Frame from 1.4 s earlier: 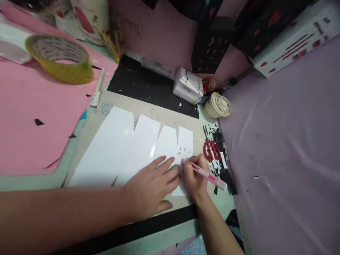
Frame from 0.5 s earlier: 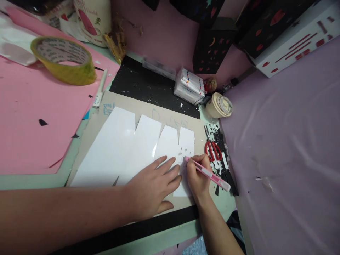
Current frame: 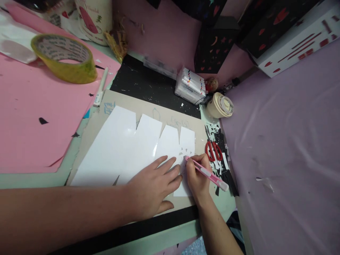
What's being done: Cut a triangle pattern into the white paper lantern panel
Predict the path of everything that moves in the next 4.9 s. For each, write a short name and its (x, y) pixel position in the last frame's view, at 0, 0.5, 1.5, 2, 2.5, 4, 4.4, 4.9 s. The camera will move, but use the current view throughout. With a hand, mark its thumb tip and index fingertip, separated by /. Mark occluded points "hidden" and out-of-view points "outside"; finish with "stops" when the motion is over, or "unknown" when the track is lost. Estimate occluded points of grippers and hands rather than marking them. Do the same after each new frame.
pink pen-style craft knife: (207, 174) (208, 175) (207, 173) (208, 175) (208, 175) (212, 166) (210, 169) (209, 169)

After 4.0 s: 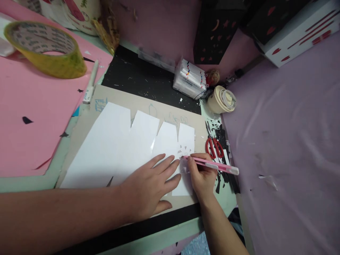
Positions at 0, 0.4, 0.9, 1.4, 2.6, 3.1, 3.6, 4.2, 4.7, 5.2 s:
pink pen-style craft knife: (211, 164) (210, 168) (209, 168) (204, 173) (205, 181) (206, 182) (207, 175) (206, 174) (206, 174) (204, 180)
right hand: (189, 157)/(190, 158) (191, 157)/(191, 161) (190, 156)/(190, 161) (185, 160)/(187, 163) (185, 163)/(188, 169) (185, 164)/(190, 171) (187, 160)/(188, 162) (186, 159)/(186, 163) (186, 158)/(186, 163) (184, 162)/(186, 167)

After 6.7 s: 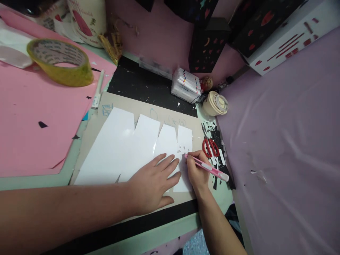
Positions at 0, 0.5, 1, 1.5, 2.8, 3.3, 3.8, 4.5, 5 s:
pink pen-style craft knife: (207, 167) (205, 167) (206, 169) (206, 167) (195, 162) (230, 158) (220, 164) (224, 163) (222, 160)
left hand: (175, 202)/(181, 174) (176, 202)/(180, 174) (175, 201)/(180, 174) (176, 202)/(180, 174) (175, 201)/(181, 174) (175, 201)/(180, 174) (175, 199)/(175, 187) (173, 198)/(176, 186) (168, 208)/(181, 189)
right hand: (189, 155)/(189, 159) (188, 155)/(188, 159) (187, 159)/(188, 164) (188, 157)/(188, 161) (183, 154)/(187, 152) (223, 145)/(234, 151) (203, 155)/(202, 155) (223, 151)/(214, 144) (207, 154)/(206, 150)

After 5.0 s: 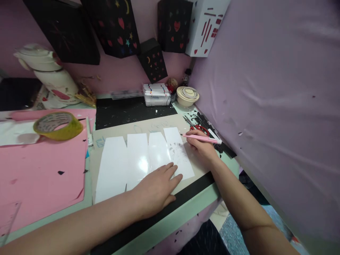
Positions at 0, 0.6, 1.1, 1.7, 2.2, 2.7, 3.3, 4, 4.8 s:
pink pen-style craft knife: (201, 138) (191, 137) (190, 141) (190, 140) (191, 140) (191, 140) (191, 140) (192, 133) (195, 144)
left hand: (175, 194)/(181, 176) (177, 185)/(179, 166) stops
right hand: (188, 139)/(187, 136) (180, 144)/(184, 143) (178, 147)/(183, 145) (180, 147)/(183, 146) (181, 146)/(183, 145) (179, 146)/(185, 144) (182, 147)/(183, 145) (181, 133)/(184, 134) (181, 146)/(186, 147)

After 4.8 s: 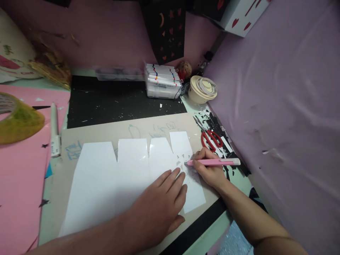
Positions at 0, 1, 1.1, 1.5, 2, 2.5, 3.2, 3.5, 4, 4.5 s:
pink pen-style craft knife: (212, 162) (211, 158) stops

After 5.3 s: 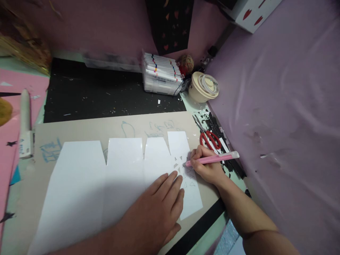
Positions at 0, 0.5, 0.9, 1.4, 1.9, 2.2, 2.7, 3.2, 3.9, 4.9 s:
pink pen-style craft knife: (211, 159) (213, 158) (211, 160) (211, 160) (212, 159) (212, 161) (211, 161) (211, 161) (212, 159) (217, 166)

